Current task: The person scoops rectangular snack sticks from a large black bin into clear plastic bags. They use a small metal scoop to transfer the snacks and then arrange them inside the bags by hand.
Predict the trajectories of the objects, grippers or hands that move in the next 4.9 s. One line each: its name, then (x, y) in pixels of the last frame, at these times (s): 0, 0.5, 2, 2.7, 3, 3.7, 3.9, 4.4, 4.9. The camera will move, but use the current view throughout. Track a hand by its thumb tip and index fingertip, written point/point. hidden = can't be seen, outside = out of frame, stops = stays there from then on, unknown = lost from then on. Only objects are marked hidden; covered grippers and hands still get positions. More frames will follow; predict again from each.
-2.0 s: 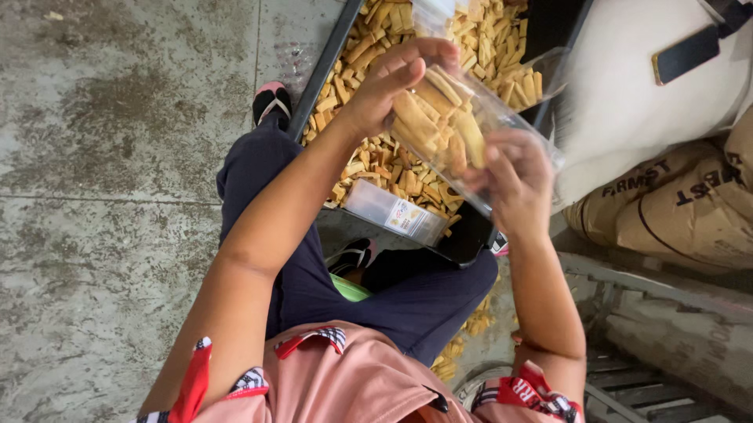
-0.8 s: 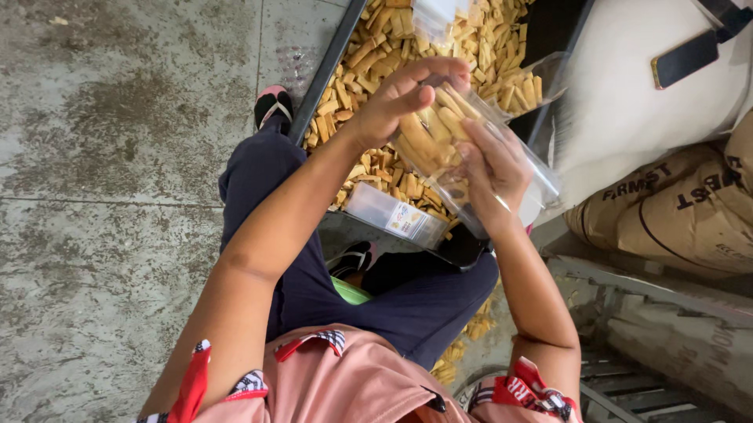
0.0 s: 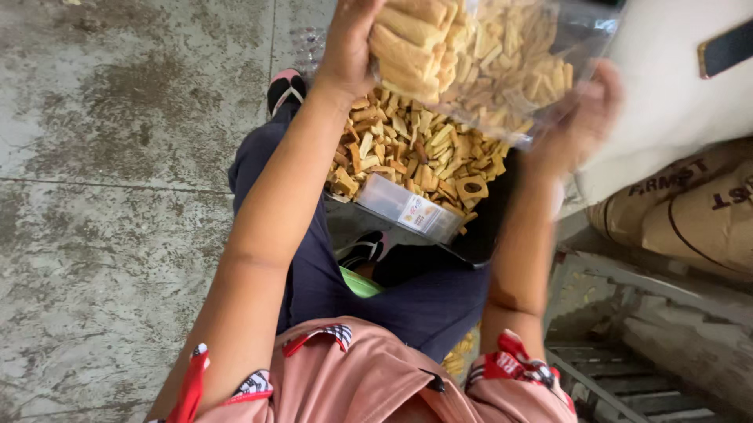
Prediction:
clear plastic bag of snack sticks: (476, 59) (467, 26) (484, 99) (497, 141) (494, 128) (475, 21) (474, 15) (480, 72) (482, 119)
golden snack stick: hidden hidden (601, 173) (492, 96) (494, 85) hidden hidden hidden hidden
golden snack stick: hidden hidden hidden hidden hidden hidden hidden (531, 149) (481, 103)
left hand: outside outside (405, 16)/(452, 8) (458, 136)/(488, 59) (461, 94)/(489, 56) outside outside outside (456, 67)/(490, 56)
right hand: (530, 96)/(528, 77) (362, 74)/(365, 61) (626, 176)/(628, 177) (512, 128)/(510, 109) (503, 106)/(501, 95) (387, 68)/(390, 58) (383, 64)/(393, 51) (526, 164)/(541, 143) (508, 120)/(503, 99)

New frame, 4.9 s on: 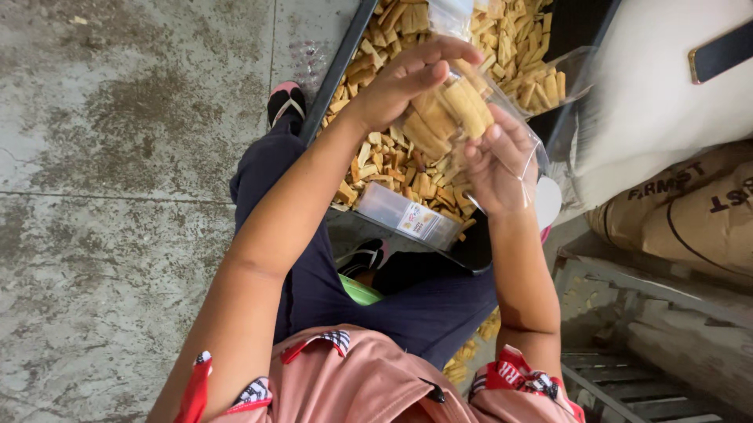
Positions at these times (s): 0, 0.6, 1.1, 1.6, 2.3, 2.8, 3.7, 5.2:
clear plastic bag of snack sticks: (468, 123) (466, 93) (462, 40) (477, 61) (482, 72) (476, 75) (468, 150) (463, 185)
small bunch of snack sticks: hidden hidden hidden hidden hidden hidden (483, 165) (456, 187)
left hand: (440, 73)/(473, 63) (424, 35)/(440, 46) outside (393, 9)/(413, 9) (403, 18)/(423, 20) (396, 10)/(419, 19) (443, 86)/(474, 82) (435, 89)/(479, 126)
right hand: (495, 124)/(489, 104) (506, 112)/(503, 76) (369, 91)/(371, 87) (381, 139)/(380, 134) (370, 145)/(370, 134) (386, 156)/(386, 148) (483, 170)/(479, 146) (479, 207)/(481, 193)

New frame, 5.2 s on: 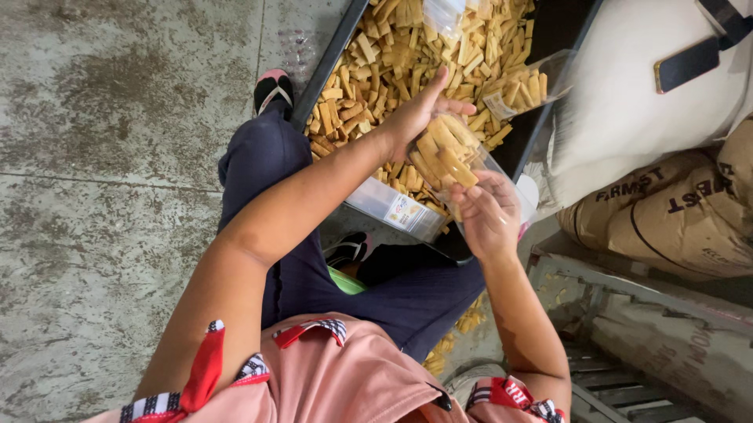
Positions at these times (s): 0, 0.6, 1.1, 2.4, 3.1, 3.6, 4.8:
clear plastic bag of snack sticks: (461, 167) (466, 191) (468, 201) (471, 176) (475, 89) (477, 90) (463, 152)
small bunch of snack sticks: (455, 168) (463, 191) (458, 186) hidden hidden hidden hidden
left hand: (440, 69)/(476, 112) (465, 124)/(473, 145) (467, 127)/(483, 148) (468, 132)/(495, 120) (412, 24)/(439, 34) (415, 24)/(449, 34) (441, 70)/(486, 88)
right hand: (477, 188)/(479, 174) (482, 204)/(482, 193) (448, 214)/(453, 207) (458, 183)/(466, 186) (432, 131)/(429, 124) (430, 137)/(425, 134) (479, 187)/(465, 158)

